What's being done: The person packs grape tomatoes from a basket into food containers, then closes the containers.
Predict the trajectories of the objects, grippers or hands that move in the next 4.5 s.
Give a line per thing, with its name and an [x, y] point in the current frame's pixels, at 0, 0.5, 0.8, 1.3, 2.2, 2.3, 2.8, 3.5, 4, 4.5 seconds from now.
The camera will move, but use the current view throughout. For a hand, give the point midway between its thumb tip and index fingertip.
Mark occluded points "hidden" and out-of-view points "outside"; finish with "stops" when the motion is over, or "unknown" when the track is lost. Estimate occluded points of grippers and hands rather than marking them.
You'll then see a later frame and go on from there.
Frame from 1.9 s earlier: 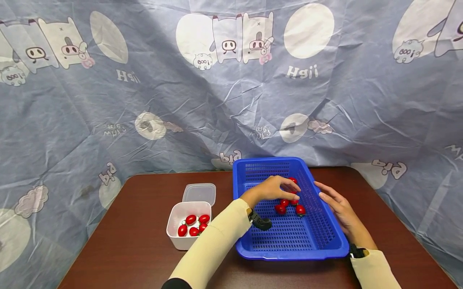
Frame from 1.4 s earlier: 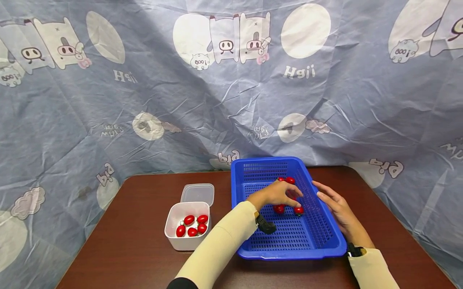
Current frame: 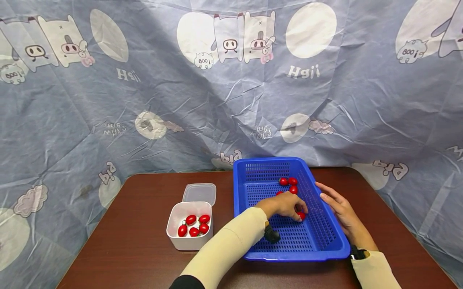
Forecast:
red grape tomato: [302, 215] [301, 215] [303, 214] [304, 212] [279, 205] [276, 204] [249, 198] [207, 203] [194, 208] [193, 214]
left hand: [309, 218] [309, 219] [310, 218] [312, 215] [289, 208] [285, 207] [258, 201] [215, 205] [202, 209] [201, 215]

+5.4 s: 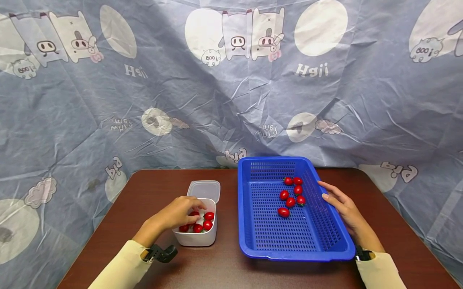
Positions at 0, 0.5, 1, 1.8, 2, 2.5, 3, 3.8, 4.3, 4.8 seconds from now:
left hand: [208, 214] [209, 208] [223, 198] [261, 186] [269, 185] [291, 187] [304, 197] [300, 206] [295, 210] [292, 213]

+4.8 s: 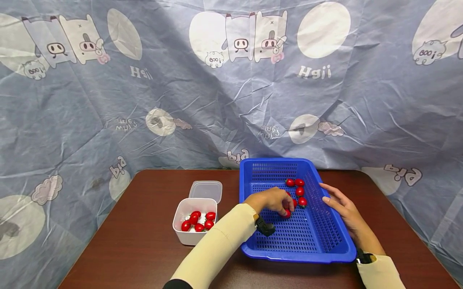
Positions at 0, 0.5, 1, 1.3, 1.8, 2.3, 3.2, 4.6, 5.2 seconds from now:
red grape tomato: [287, 214] [287, 215] [292, 211] [294, 209] [294, 201] [285, 192] [243, 188] [202, 205] [202, 208]
left hand: [294, 214] [294, 217] [300, 214] [302, 210] [302, 202] [293, 193] [249, 189] [208, 207] [208, 210]

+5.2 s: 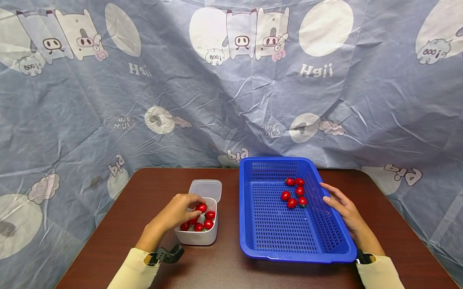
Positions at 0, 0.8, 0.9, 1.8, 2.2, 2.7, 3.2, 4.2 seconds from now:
left hand: [208, 209] [210, 207] [211, 207] [235, 191] [253, 180] [274, 171] [288, 171] [302, 178]

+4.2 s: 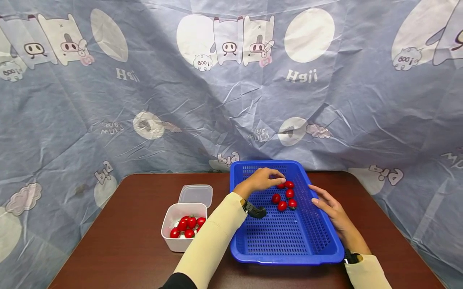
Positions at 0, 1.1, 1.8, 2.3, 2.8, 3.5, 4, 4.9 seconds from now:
red grape tomato: [276, 198] [276, 198] [277, 201] [276, 200] [278, 195] [275, 191] [259, 187] [206, 198]
left hand: [291, 180] [285, 195] [284, 201] [284, 202] [286, 196] [283, 192] [267, 187] [214, 198]

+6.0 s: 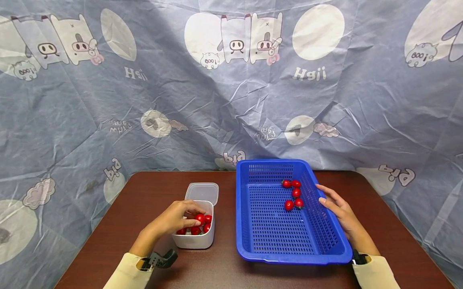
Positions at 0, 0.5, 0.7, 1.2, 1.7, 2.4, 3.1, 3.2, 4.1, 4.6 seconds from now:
left hand: [208, 218] [208, 219] [208, 218] [210, 214] [219, 206] [247, 193] [277, 180] [281, 180] [303, 184] [302, 191]

